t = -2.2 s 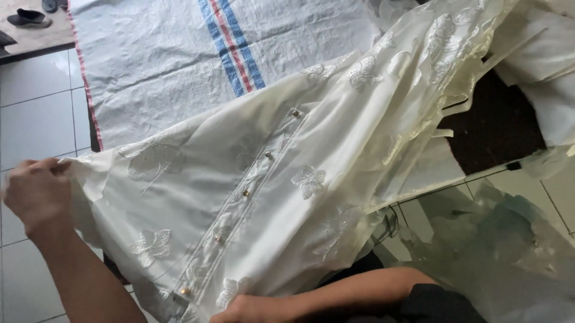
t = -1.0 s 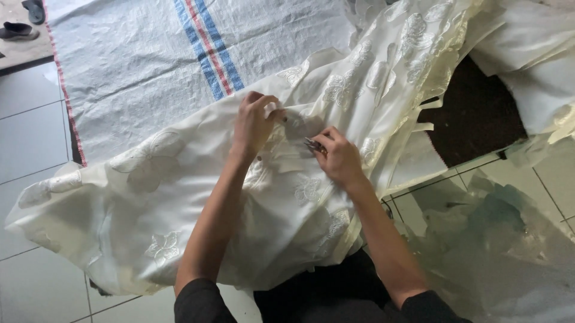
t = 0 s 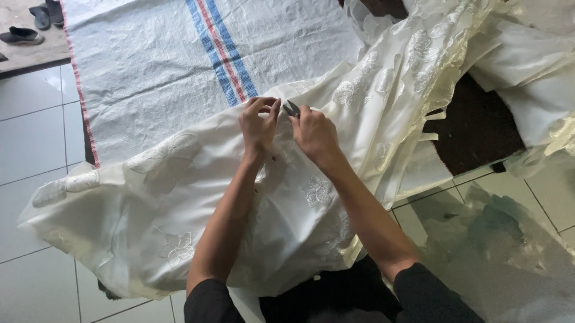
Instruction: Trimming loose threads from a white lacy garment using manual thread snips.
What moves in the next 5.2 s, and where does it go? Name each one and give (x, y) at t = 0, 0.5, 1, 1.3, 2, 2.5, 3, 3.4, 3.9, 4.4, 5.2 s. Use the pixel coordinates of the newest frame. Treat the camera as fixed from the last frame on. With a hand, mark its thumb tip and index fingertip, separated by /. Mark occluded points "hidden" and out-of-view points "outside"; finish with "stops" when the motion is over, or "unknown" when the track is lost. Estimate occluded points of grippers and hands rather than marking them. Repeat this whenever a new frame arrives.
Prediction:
white embroidered lace dress: (289, 161) (287, 162) (287, 163) (286, 164) (302, 161) (304, 158) (307, 159) (308, 160) (305, 159) (312, 154) (311, 162)
thread snips: (294, 110) (291, 105) (291, 110) (287, 108) (341, 102) (342, 103) (318, 123) (317, 122) (325, 110) (338, 102) (323, 113)
left hand: (281, 100)/(277, 100) (282, 102)/(279, 101) (280, 101)/(277, 101) (280, 102)/(278, 102) (294, 129)/(293, 117) (306, 120)/(303, 119) (299, 113)/(298, 113) (305, 117)/(304, 117) (273, 104)/(277, 101) (325, 109)/(319, 104) (322, 100)/(314, 103)
right hand: (293, 117)/(301, 116) (290, 113)/(300, 112) (290, 118)/(301, 118) (287, 113)/(296, 116) (327, 113)/(345, 106) (330, 114)/(344, 109) (311, 131)/(317, 127) (313, 126)/(318, 127) (320, 118)/(322, 121) (334, 105)/(334, 109) (320, 119)/(327, 123)

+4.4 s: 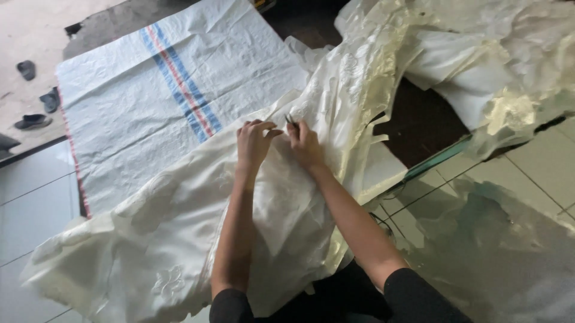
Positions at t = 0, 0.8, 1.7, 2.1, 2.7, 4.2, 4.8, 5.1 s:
white embroidered lace dress: (279, 172) (278, 179) (276, 178) (277, 187) (269, 182) (265, 181) (265, 184) (260, 199)
thread snips: (291, 123) (280, 134) (283, 135) (293, 175) (267, 213) (262, 209) (272, 202) (269, 188)
left hand: (282, 131)/(276, 128) (276, 124)/(268, 127) (262, 128)/(246, 132) (245, 144)/(247, 145) (237, 155)/(235, 157) (267, 159)/(269, 148) (257, 151)/(255, 150) (251, 152)/(250, 152)
right hand: (286, 126)/(290, 129) (278, 140)/(286, 143) (279, 141)/(279, 129) (289, 175)/(288, 170) (272, 212)/(266, 203) (268, 213)/(257, 199) (266, 210)/(263, 196) (268, 199)/(270, 184)

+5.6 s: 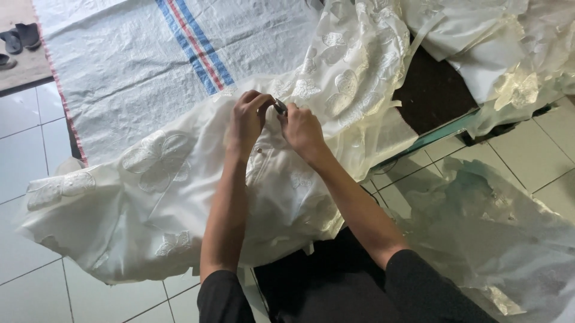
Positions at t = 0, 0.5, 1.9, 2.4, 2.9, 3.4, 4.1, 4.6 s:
thread snips: (280, 108) (276, 116) (289, 121) (291, 119) (288, 122) (272, 120) (301, 132) (315, 152)
left hand: (270, 101)/(272, 101) (267, 98)/(267, 102) (255, 118)/(256, 118) (274, 112)/(271, 110) (264, 112)/(263, 111) (266, 109)/(262, 110) (272, 110)/(265, 102) (247, 91)/(255, 97)
right hand: (279, 113)/(288, 117) (273, 121)/(283, 126) (285, 129)/(290, 127) (283, 126)/(293, 126) (284, 130)/(289, 127) (272, 128)/(278, 125) (293, 147)/(304, 131) (308, 161)/(315, 155)

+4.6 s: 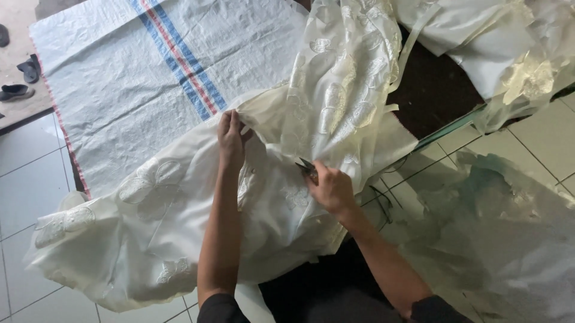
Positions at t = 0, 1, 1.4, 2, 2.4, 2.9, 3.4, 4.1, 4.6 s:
white embroidered lace dress: (271, 157) (262, 156) (267, 153) (271, 157) (278, 160) (292, 158) (294, 155) (288, 186) (282, 177)
thread snips: (308, 168) (275, 179) (285, 173) (340, 117) (384, 172) (419, 198) (409, 194) (342, 156) (381, 137)
left hand: (234, 113)/(243, 117) (248, 125)/(259, 125) (236, 116)/(231, 100) (178, 185)/(152, 178) (224, 122)/(218, 115) (291, 66)/(287, 67) (289, 61)/(284, 68) (301, 111)/(292, 84) (264, 162)/(269, 155)
right hand: (302, 177)/(309, 170) (276, 189)/(278, 172) (280, 180)/(287, 173) (335, 126)/(339, 119) (375, 175)/(378, 162) (396, 201)/(398, 192) (389, 194)/(390, 188) (314, 154)/(327, 137) (356, 135)/(354, 130)

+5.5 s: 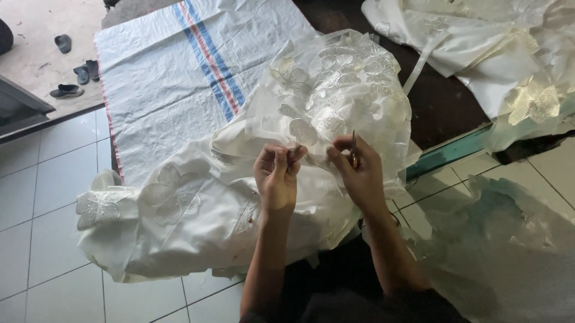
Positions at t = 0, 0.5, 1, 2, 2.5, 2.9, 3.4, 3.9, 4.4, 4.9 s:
white embroidered lace dress: (283, 144) (283, 144) (285, 147) (270, 149) (262, 152) (263, 154) (264, 155) (264, 157) (266, 158) (296, 161)
thread snips: (353, 151) (321, 165) (319, 165) (321, 202) (310, 218) (318, 223) (318, 225) (344, 216) (442, 191) (483, 210)
left hand: (281, 149)/(284, 153) (291, 158)/(295, 158) (300, 164)/(301, 164) (217, 222)/(253, 229) (251, 196)/(247, 196) (265, 197)/(254, 192) (262, 190)/(262, 187) (292, 201)/(289, 199) (306, 191)/(309, 181) (241, 102)/(244, 94)
right hand: (327, 148)/(330, 145) (318, 165)/(325, 163) (320, 164)/(324, 161) (299, 208)/(302, 200) (293, 224)/(297, 219) (300, 222)/(300, 220) (300, 224)/(301, 221) (328, 225)/(326, 193) (415, 197)/(419, 201) (557, 198)/(548, 194)

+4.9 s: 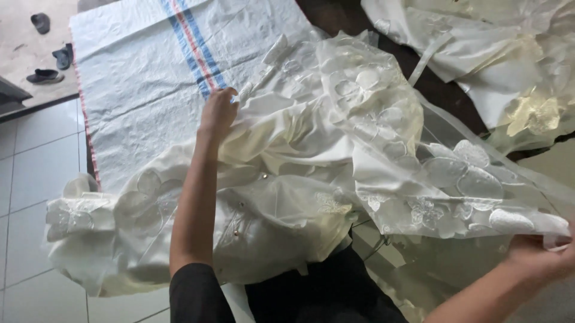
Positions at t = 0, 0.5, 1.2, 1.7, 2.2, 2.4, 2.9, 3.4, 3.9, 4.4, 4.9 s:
white embroidered lace dress: (292, 170) (307, 153) (254, 176) (255, 176) (257, 177) (256, 178) (252, 178) (260, 173) (264, 173) (253, 178) (251, 180)
thread snips: (492, 236) (522, 249) (225, 168) (232, 203) (243, 198) (241, 198) (246, 207) (241, 209) (240, 213) (249, 237) (237, 230)
left hand: (233, 103)/(236, 94) (251, 66)/(250, 65) (241, 231)/(238, 231) (168, 206)/(160, 201) (185, 196)/(188, 194) (199, 201)/(188, 191) (208, 210)/(202, 207) (188, 226)/(190, 223) (212, 201)/(207, 203) (203, 214)/(196, 217) (198, 236)/(200, 233)
right hand: (567, 224)/(558, 217) (550, 231)/(554, 230) (206, 179)/(207, 160) (234, 220)/(226, 197) (230, 214)/(235, 192) (228, 215)/(232, 193) (231, 217)/(229, 203) (227, 219)/(227, 206) (236, 219)/(233, 207) (231, 241)/(234, 232) (226, 250)/(235, 229)

